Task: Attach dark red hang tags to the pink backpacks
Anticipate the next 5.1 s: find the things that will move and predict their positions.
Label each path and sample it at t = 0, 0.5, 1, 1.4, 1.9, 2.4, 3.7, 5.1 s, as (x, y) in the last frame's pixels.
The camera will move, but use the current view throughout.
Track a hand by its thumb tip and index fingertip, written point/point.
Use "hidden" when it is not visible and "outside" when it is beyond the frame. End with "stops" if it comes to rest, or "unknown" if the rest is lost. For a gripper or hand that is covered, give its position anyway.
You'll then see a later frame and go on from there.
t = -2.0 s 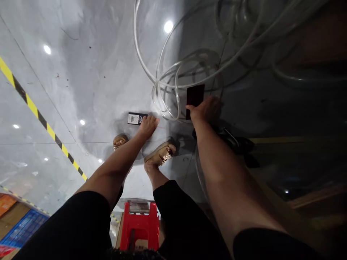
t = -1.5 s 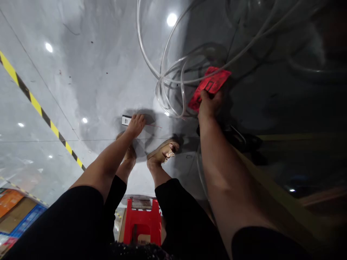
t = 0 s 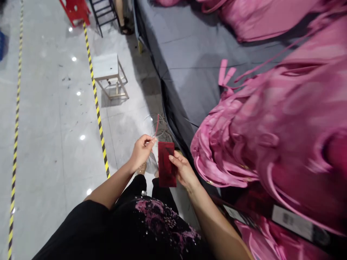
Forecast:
dark red hang tag: (166, 164) (219, 237) outside outside outside outside outside hidden
black barcode tag with red string: (156, 175) (177, 212) outside hidden hidden hidden outside hidden
left hand: (156, 141)/(154, 143) (201, 220)/(193, 218) outside outside outside outside outside outside
right hand: (169, 157)/(165, 152) (237, 242)/(232, 223) outside outside outside unknown

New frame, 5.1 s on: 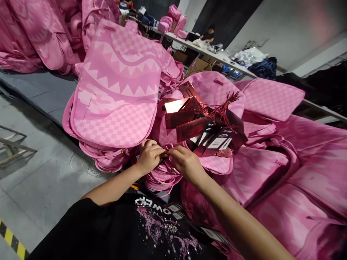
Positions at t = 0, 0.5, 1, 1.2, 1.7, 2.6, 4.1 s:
left hand: (160, 151)/(168, 153) (162, 152)/(163, 156) (160, 151)/(162, 152) (161, 152)/(159, 153) (159, 152)/(163, 151) stops

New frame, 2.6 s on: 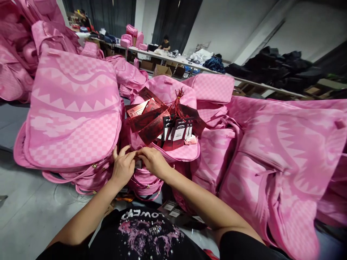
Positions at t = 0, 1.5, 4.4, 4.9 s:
dark red hang tag with barcode card and string: hidden hidden (162, 124) (155, 124)
left hand: (131, 158)/(136, 158) (135, 156)/(137, 156) (169, 98)/(169, 98) (160, 101)/(162, 102)

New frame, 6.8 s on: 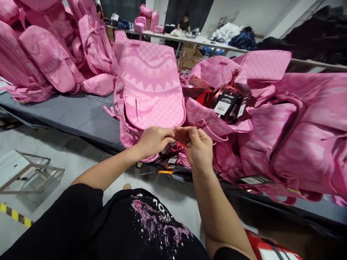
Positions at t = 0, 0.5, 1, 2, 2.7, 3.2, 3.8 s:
dark red hang tag with barcode card and string: (182, 136) (160, 175) (150, 193) (129, 167) (129, 169) (123, 163) (127, 166)
left hand: (173, 138)/(175, 139) (154, 173)/(158, 174) (148, 176)/(149, 178) (122, 153)/(127, 152) (130, 157)/(134, 158) (129, 157)/(129, 157) (125, 156)/(128, 156)
right hand: (194, 126)/(184, 130) (164, 160)/(163, 166) (150, 168)/(150, 171) (134, 158)/(134, 159) (136, 159)/(136, 158) (136, 165)/(134, 163) (128, 157)/(131, 160)

